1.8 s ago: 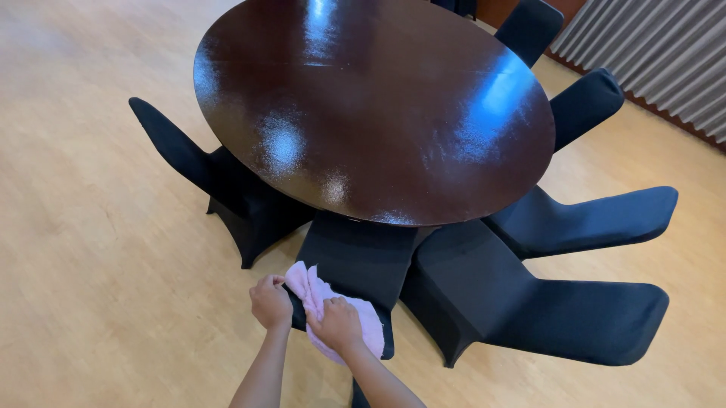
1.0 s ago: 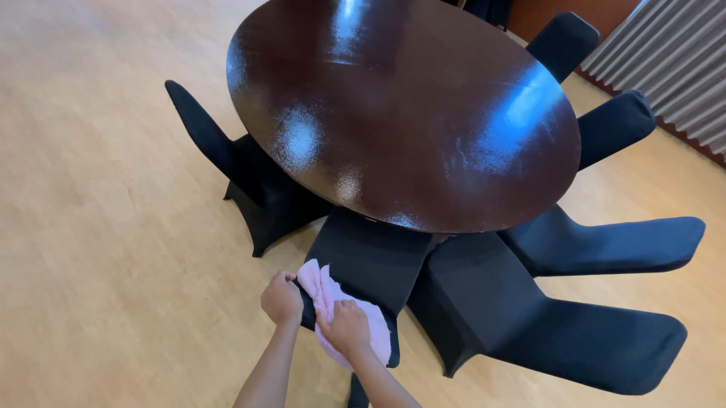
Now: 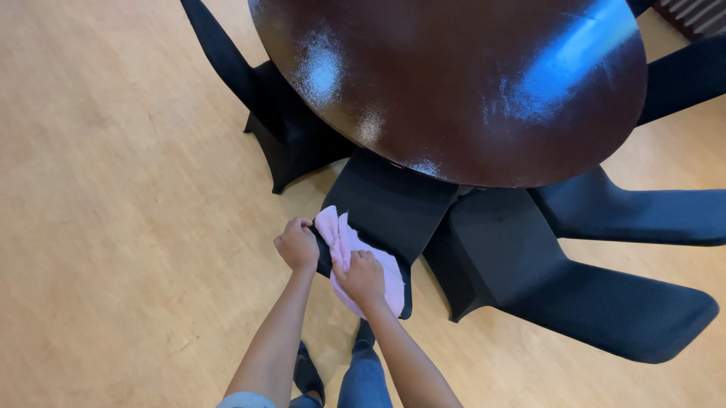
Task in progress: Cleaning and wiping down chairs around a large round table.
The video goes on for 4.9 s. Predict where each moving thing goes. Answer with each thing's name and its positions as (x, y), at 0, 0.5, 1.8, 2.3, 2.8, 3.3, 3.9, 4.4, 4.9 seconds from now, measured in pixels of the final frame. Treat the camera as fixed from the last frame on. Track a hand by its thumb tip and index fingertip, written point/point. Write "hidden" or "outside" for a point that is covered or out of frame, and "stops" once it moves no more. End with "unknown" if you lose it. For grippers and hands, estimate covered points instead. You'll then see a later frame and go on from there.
pink cloth: (363, 258) (357, 261) (346, 273) (354, 269) (371, 265) (377, 265) (386, 263) (344, 210) (447, 216)
black-covered chair: (383, 224) (381, 224) (377, 236) (375, 232) (376, 227) (361, 238) (359, 267) (362, 263) (355, 269)
left hand: (303, 226)/(309, 223) (300, 229)/(306, 227) (301, 276)/(284, 269) (327, 264)/(329, 261) (327, 252)/(330, 250) (316, 264)/(319, 260) (298, 306)/(301, 302) (295, 316)/(297, 312) (285, 314)/(289, 311)
right hand: (335, 259)/(350, 261) (331, 264)/(347, 267) (323, 286)/(343, 268) (333, 267)/(341, 261) (361, 259)/(371, 270) (345, 255)/(358, 251) (387, 265)/(398, 263) (341, 234)/(331, 234) (431, 215)/(427, 210)

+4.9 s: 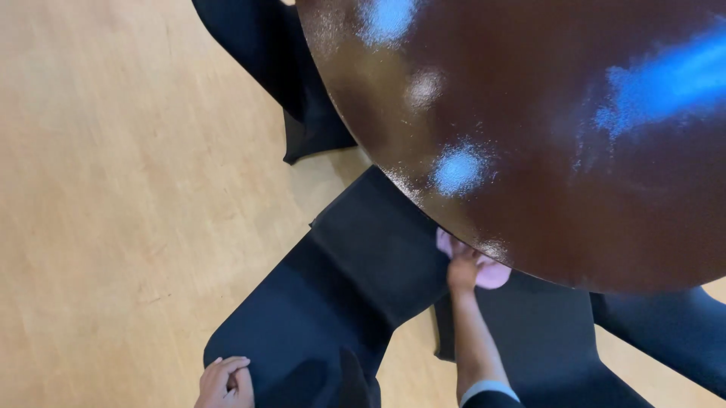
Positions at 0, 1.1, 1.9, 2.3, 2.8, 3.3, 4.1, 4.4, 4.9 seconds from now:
pink cloth: (476, 261) outside outside outside (603, 364) (628, 379) outside outside (564, 392)
black-covered chair: (352, 281) (396, 221) stops
black-covered chair: (553, 364) (553, 364) (553, 364) (572, 359) (545, 342) (562, 345) (569, 374) (588, 395) outside
right hand: (457, 253)/(455, 243) outside outside outside (621, 373)/(618, 366) (646, 392)/(633, 379) outside outside (578, 405)/(565, 395)

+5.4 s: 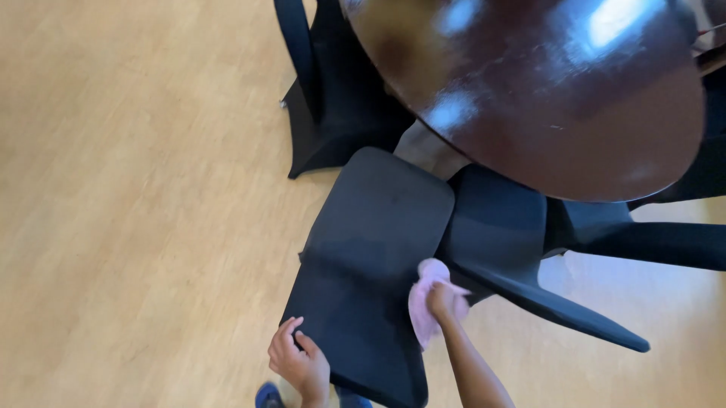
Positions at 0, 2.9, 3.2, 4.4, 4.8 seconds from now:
pink cloth: (432, 300) (400, 300) (296, 278) (603, 284) (569, 293)
black-covered chair: (363, 272) (356, 260) (365, 265) (418, 248) (418, 248)
black-covered chair: (499, 249) (499, 249) (499, 249) (499, 249) (540, 252)
left hand: (298, 335)/(297, 323) (249, 326)/(253, 321) (283, 304)/(272, 296) (532, 298)/(541, 278) (581, 314)/(577, 287)
right hand: (428, 289)/(429, 286) (381, 300)/(376, 295) (290, 299)/(282, 293) (566, 326)/(567, 297) (570, 322)/(578, 302)

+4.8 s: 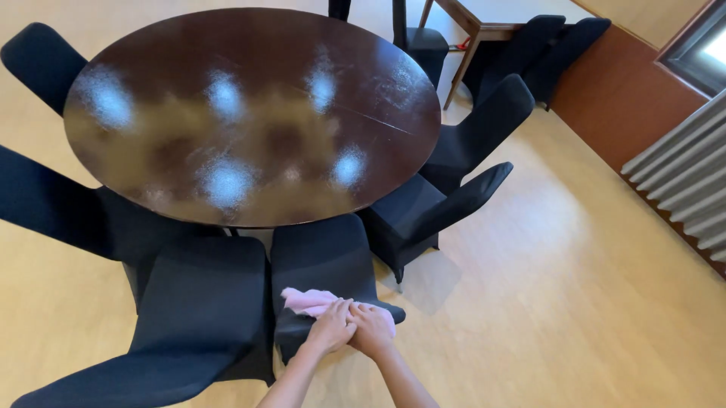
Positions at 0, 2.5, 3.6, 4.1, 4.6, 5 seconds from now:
pink cloth: (331, 307) outside (264, 293) (275, 358) (323, 254) (328, 254)
black-covered chair: (327, 278) (317, 338) (321, 352) (313, 350) stops
right hand: (343, 332)/(341, 311) (262, 397)/(261, 404) (283, 283)/(273, 277) (296, 362)/(289, 363) (325, 277)/(309, 272) (343, 262)/(335, 259)

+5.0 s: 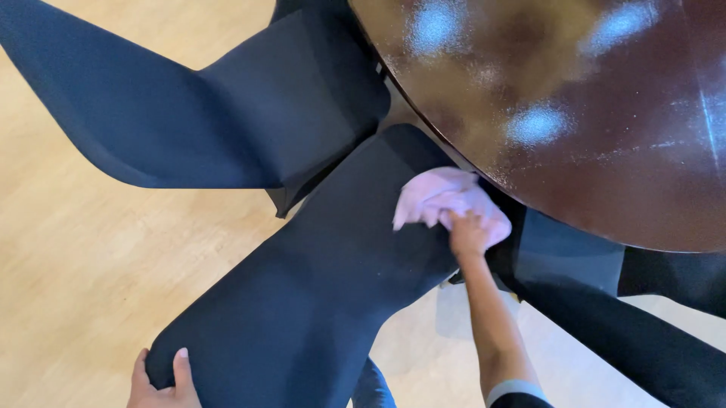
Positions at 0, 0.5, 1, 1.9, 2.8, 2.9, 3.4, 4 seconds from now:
pink cloth: (448, 204) (430, 329) (428, 245) (330, 238) (348, 226) (348, 237) (419, 287) (287, 247)
black-covered chair: (335, 266) (342, 270) (331, 267) (344, 279) (339, 270) (337, 262) (348, 258) (349, 252)
left hand: (183, 350)/(140, 354) (206, 340)/(164, 335) (177, 361)/(138, 360) (182, 384)/(146, 386) (192, 360)/(151, 355) (192, 360)/(151, 355) (216, 330)/(185, 316) (223, 318)/(162, 310)
right hand: (451, 229)/(448, 217) (414, 343)/(411, 324) (418, 279)/(424, 255) (307, 227)/(301, 213) (324, 233)/(315, 203) (331, 255)/(317, 233) (404, 289)/(408, 265) (274, 236)/(282, 237)

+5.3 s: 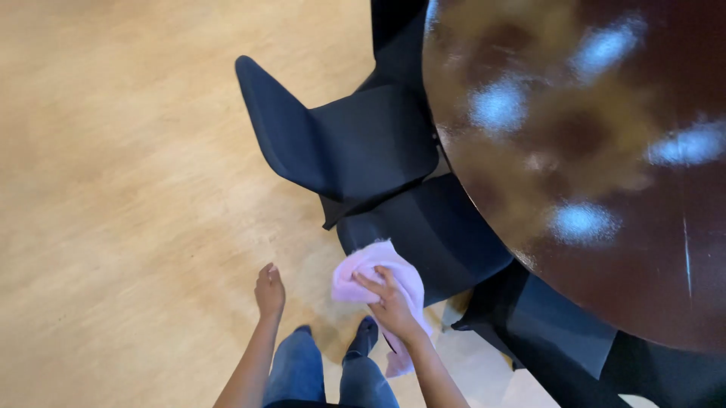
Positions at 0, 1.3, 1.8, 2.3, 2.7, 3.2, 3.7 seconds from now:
pink cloth: (383, 289) (481, 246) outside outside outside outside outside
left hand: (273, 265)/(270, 262) (392, 223)/(400, 213) outside outside outside outside outside
right hand: (363, 299)/(355, 281) (477, 284)/(482, 277) outside outside outside outside outside

